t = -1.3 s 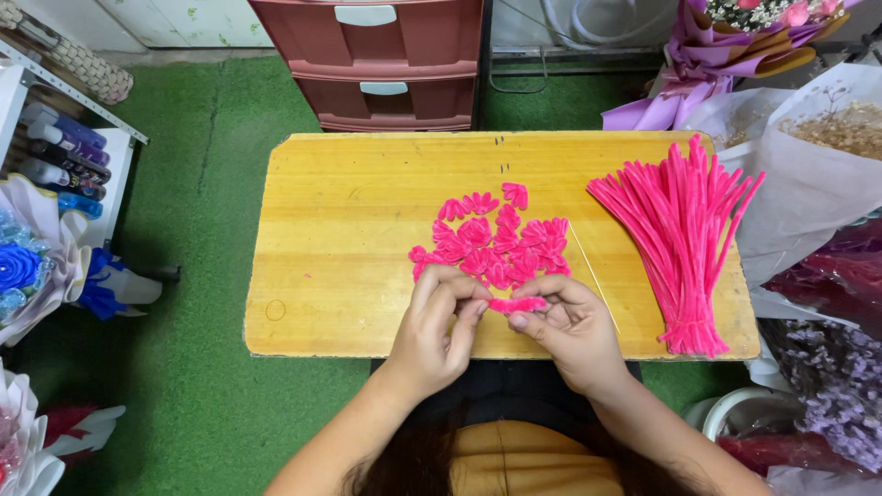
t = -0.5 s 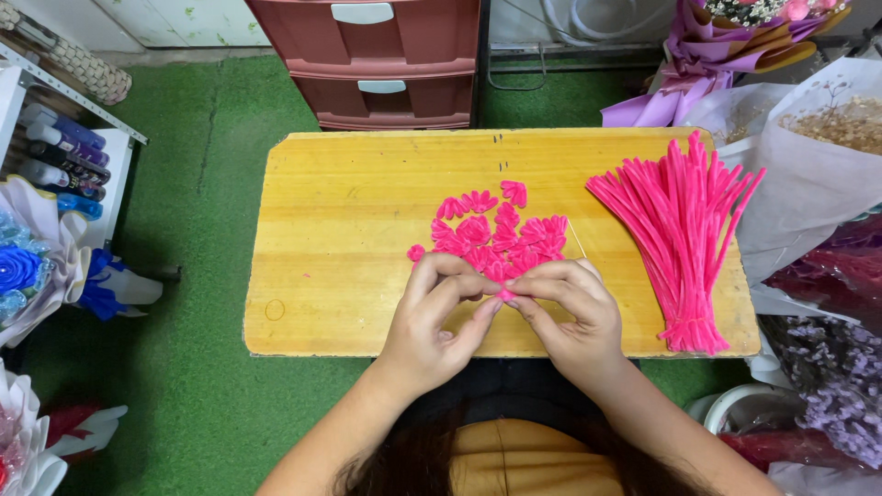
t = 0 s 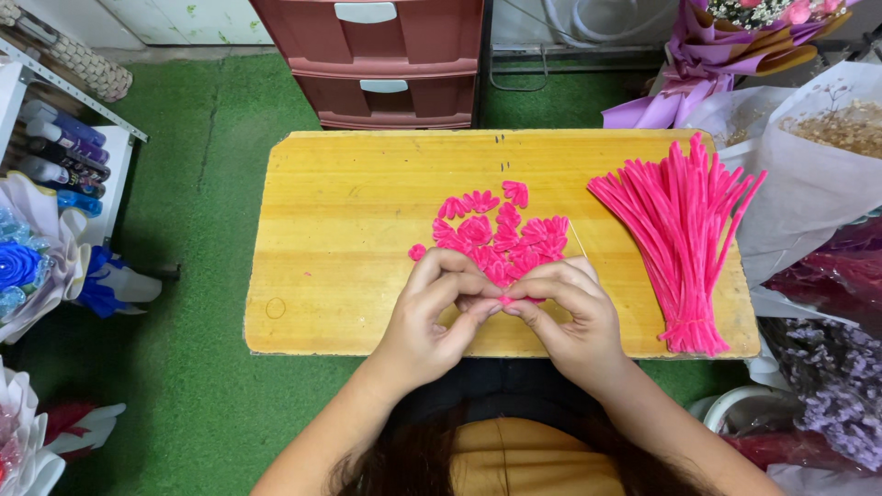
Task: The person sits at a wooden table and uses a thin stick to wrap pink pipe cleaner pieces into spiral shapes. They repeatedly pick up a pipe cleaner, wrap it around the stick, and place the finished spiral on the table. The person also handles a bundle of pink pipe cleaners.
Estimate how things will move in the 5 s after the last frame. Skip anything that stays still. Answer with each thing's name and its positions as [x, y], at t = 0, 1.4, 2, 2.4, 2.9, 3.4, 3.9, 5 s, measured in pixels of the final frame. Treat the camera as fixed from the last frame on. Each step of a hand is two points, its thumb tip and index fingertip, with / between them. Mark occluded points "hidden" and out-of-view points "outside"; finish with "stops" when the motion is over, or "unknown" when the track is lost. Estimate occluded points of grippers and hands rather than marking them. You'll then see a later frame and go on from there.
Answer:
small pink pipe cleaner piece: [504, 299] [521, 305] [515, 295] [505, 290] stops
left hand: [495, 301]/[497, 293] [489, 304]/[491, 297] [479, 297]/[479, 292] [478, 292]/[480, 287] [489, 296]/[494, 290] [496, 291]/[500, 286] [495, 294]/[496, 292] [490, 293]/[492, 288]
right hand: [505, 302]/[505, 293] [505, 309]/[509, 297] [527, 303]/[528, 282] [526, 290]/[518, 270] [520, 289]/[511, 260] [511, 294]/[507, 279] [512, 299]/[518, 269] [505, 294]/[505, 284]

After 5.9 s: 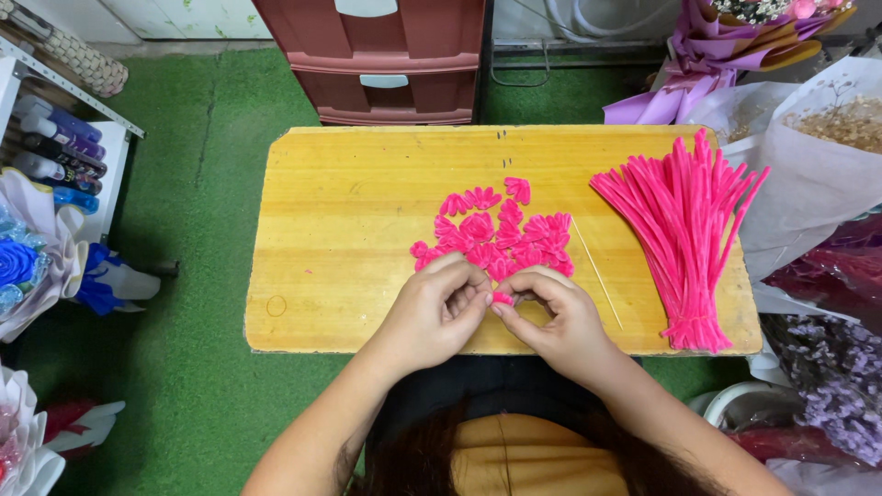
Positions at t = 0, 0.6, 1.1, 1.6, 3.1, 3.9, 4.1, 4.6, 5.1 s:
left hand: [487, 295]/[485, 295] [484, 296]/[485, 296] [483, 299]/[484, 298] [491, 308]/[496, 301] [486, 305]/[484, 301] [487, 303]/[491, 310] [487, 291]/[486, 291] [484, 287]/[496, 278] [495, 297]/[503, 282]

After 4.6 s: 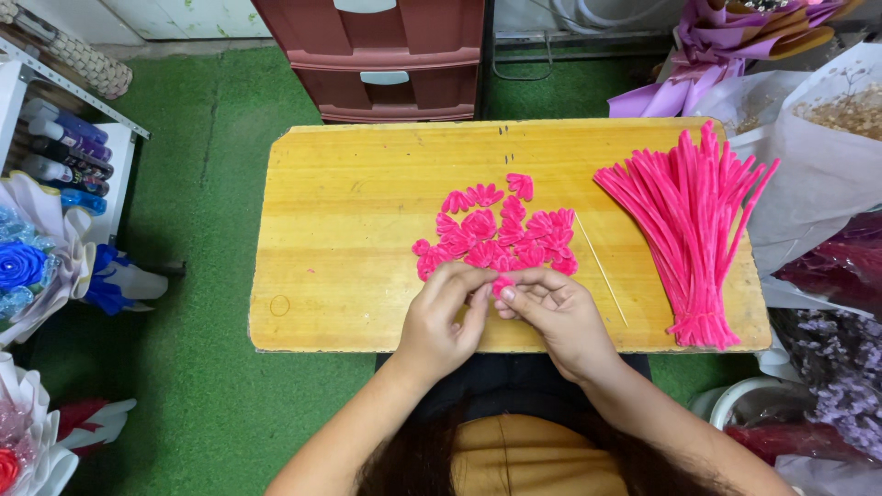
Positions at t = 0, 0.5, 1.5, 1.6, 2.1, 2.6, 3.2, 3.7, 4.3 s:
small pink pipe cleaner piece: [502, 287] [505, 289] [503, 295] [503, 294] [505, 291] [507, 293] [504, 297] [504, 295] [505, 334]
left hand: [486, 285]/[497, 275] [497, 295]/[504, 280] [494, 299]/[497, 294] [490, 292]/[497, 282] [497, 295]/[497, 287] [498, 291]/[497, 284] [499, 302]/[500, 290] [491, 297]/[492, 296] [480, 330]/[497, 319]
right hand: [505, 293]/[503, 277] [510, 296]/[512, 286] [511, 295]/[510, 291] [512, 294]/[510, 285] [508, 294]/[505, 286] [509, 300]/[507, 283] [508, 302]/[509, 294] [504, 305]/[504, 292] [505, 326]/[492, 327]

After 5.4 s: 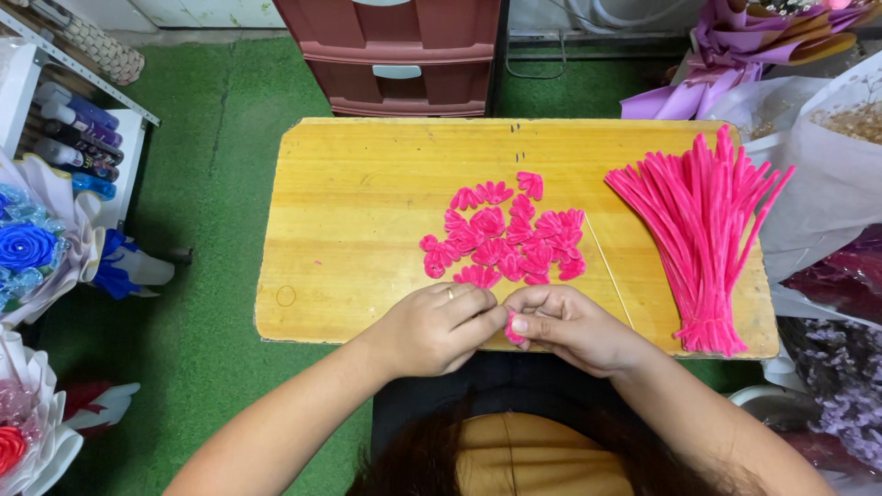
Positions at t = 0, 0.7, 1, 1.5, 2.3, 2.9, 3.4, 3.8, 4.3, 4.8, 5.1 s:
small pink pipe cleaner piece: [514, 328] [506, 320] [502, 300] [509, 291] [505, 300] [501, 304] [504, 289] [505, 288] [500, 284] [504, 287] [506, 293]
left hand: [487, 335]/[505, 313] [493, 316]/[491, 318] [489, 305]/[487, 305] [501, 298]/[508, 285] [497, 302]/[498, 300] [497, 302]/[494, 301] [499, 289]/[496, 288] [497, 287]/[499, 276] [493, 279]/[497, 279] [498, 286]/[498, 279] [499, 288]/[503, 288]
right hand: [511, 325]/[502, 323] [505, 325]/[497, 313] [501, 306]/[502, 297] [513, 293]/[515, 285] [511, 301]/[513, 295] [500, 308]/[499, 301] [509, 286]/[509, 282] [513, 281]/[508, 282] [508, 293]/[507, 283] stops

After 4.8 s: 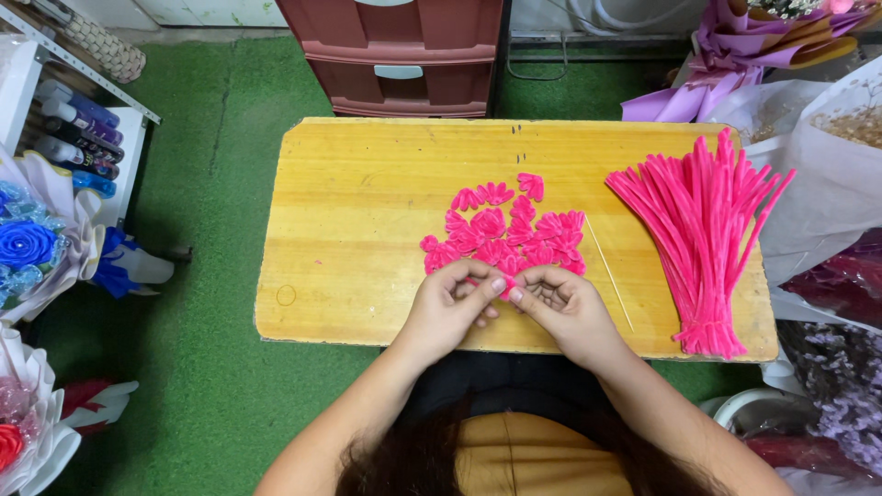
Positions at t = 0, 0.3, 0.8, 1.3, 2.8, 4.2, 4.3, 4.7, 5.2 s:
small pink pipe cleaner piece: [506, 287] [508, 293] [506, 286] [462, 259] [420, 246] stops
bundle of pink pipe cleaners: [703, 240] [703, 240] [703, 240] [703, 240] [705, 240] [557, 250] stops
left hand: [500, 286]/[500, 279] [501, 288]/[504, 288] [481, 266]/[502, 274] [455, 256]/[456, 253] [403, 249]/[413, 232] [519, 288]/[515, 268] stops
right hand: [513, 293]/[510, 285] [513, 297]/[510, 290] [517, 291]/[512, 286] [540, 279]/[537, 269] [685, 290]/[704, 291] [536, 333]/[567, 273] [516, 336]/[554, 273] [522, 324]/[555, 274] [538, 316]/[559, 276]

